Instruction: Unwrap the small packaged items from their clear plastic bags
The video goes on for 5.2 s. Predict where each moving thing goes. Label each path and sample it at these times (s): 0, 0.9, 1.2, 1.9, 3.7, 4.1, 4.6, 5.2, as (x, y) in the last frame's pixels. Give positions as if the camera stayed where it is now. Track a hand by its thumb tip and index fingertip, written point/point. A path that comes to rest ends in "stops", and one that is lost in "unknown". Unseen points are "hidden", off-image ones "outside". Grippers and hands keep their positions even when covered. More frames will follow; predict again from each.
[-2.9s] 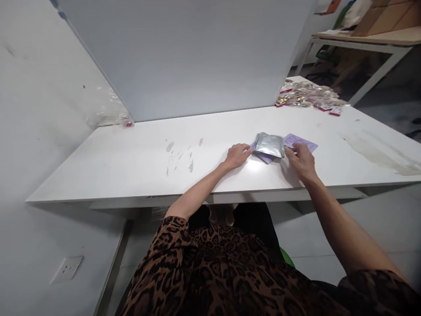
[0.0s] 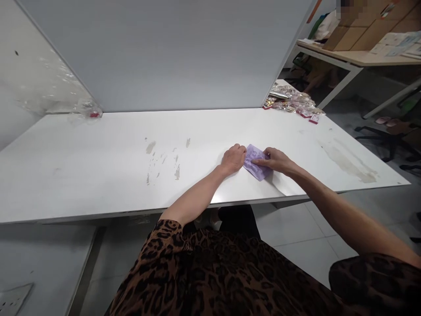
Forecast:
stack of purple and silver sachets: (257, 162) (316, 147) (306, 77) (276, 95) stops
clear plastic bag: hidden hidden hidden hidden (94, 118) (131, 140) (142, 135) (210, 129)
left hand: (243, 153)/(246, 154) (243, 152)/(247, 151) (244, 153)/(247, 153) (239, 147)/(242, 146) (104, 129)/(95, 119) (132, 156)/(128, 143) (145, 149)/(143, 142) (206, 134)/(197, 129)
right hand: (249, 162)/(263, 158) (314, 144)/(320, 146) (303, 88)/(301, 86) (241, 154)/(242, 151) (203, 186)/(195, 185) (196, 185)/(195, 186) (199, 176)/(200, 176) (218, 127)/(222, 127)

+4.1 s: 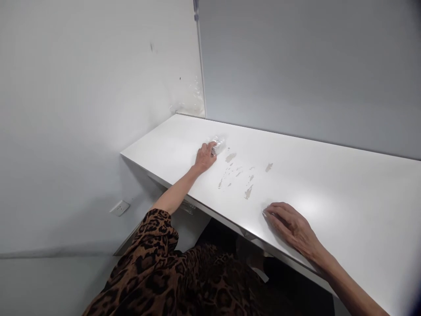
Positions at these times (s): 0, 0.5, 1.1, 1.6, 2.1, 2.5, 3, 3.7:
clear plastic bag: (219, 143) (234, 144) (313, 162) (301, 163) (318, 172) (325, 170) (326, 175) (296, 178)
left hand: (214, 156)/(215, 145) (231, 156)/(231, 150) (305, 166)/(291, 156) (294, 166)/(282, 152) (299, 165)/(290, 156) (302, 174)/(296, 165) (315, 184)/(308, 173) (311, 180)/(305, 165)
right hand: (269, 215)/(265, 215) (278, 209)/(274, 207) (332, 166)/(336, 166) (326, 165)/(322, 160) (334, 163)/(339, 167) (348, 163)/(338, 167) (346, 161)/(348, 169) (316, 171)/(323, 170)

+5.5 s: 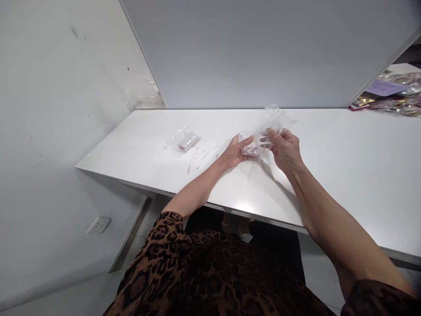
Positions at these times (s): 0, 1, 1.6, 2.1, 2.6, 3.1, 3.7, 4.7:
clear plastic bag: (262, 133) (263, 123) (253, 125) (248, 127) (262, 130) (288, 126) (315, 123) (229, 129)
left hand: (253, 135)/(247, 131) (248, 131)/(252, 134) (230, 129)/(227, 125) (216, 122)/(224, 123) (247, 138)/(247, 131) (247, 141)/(243, 139) (273, 151)/(269, 140) (183, 114)/(182, 121)
right hand: (266, 128)/(273, 133) (275, 123)/(274, 131) (260, 141)/(269, 141) (263, 142)/(261, 138) (267, 131)/(270, 134) (306, 119)/(308, 120) (358, 110)/(365, 109) (301, 122)/(301, 126)

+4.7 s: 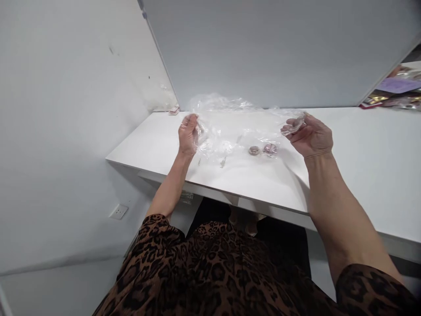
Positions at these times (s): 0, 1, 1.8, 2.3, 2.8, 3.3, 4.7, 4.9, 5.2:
single purple sachet: hidden hidden outside (409, 110) outside hidden hidden hidden hidden
clear plastic bag: (237, 126) hidden (133, 149) stops
clear plastic bag: (197, 137) (197, 137) (197, 137) (197, 137) (197, 137) (197, 137) (231, 141) (232, 140) (230, 145)
right hand: (301, 116)/(302, 120) (255, 146)/(258, 140) (281, 129)/(284, 123) (387, 127)/(407, 120) outside unknown

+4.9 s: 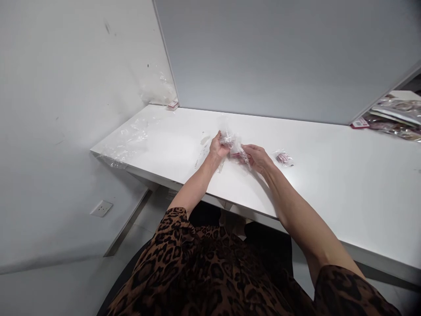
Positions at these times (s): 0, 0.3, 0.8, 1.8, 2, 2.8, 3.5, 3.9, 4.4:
clear plastic bag: (232, 145) (230, 149) (231, 149) (242, 155) (238, 154) (223, 142) (196, 120) (121, 137) (119, 145)
red and white card packet: hidden hidden hidden (252, 157) (252, 157) (256, 158) (260, 159) stops
red and white card packet: hidden hidden hidden (258, 164) (258, 164) (268, 175) (276, 184) stops
left hand: (222, 131)/(224, 131) (206, 129)/(213, 129) (212, 131)/(215, 132) (239, 150)/(236, 150) (236, 143)/(234, 146) unknown
right hand: (237, 144)/(244, 148) (254, 136)/(259, 141) (249, 141)/(253, 143) (284, 143)/(267, 150) (262, 196)/(252, 192) (281, 181)/(276, 176) (282, 181)/(281, 177) (276, 183)/(280, 179) unknown

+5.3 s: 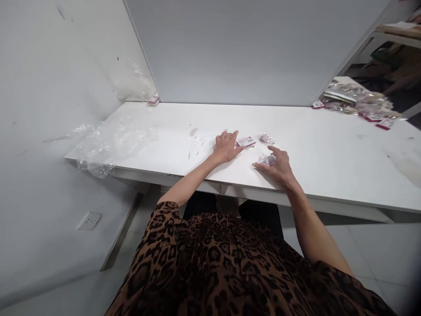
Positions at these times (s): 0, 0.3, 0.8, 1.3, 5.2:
wrapped round pink item: (266, 139) (266, 139) (266, 138) (266, 138) (368, 115)
red and white card packet: (245, 141) (244, 140) (251, 134) (230, 128) (237, 134)
red and white card packet: (266, 161) (272, 161) (261, 134) (234, 130) (240, 139)
left hand: (243, 145)/(237, 132) (244, 144)/(241, 134) (250, 129)/(252, 136) (232, 126)/(232, 132) (241, 136)/(233, 140)
right hand: (253, 164)/(266, 147) (260, 164)/(270, 151) (258, 133)/(264, 131) (261, 137)/(267, 136) (354, 113)/(371, 111)

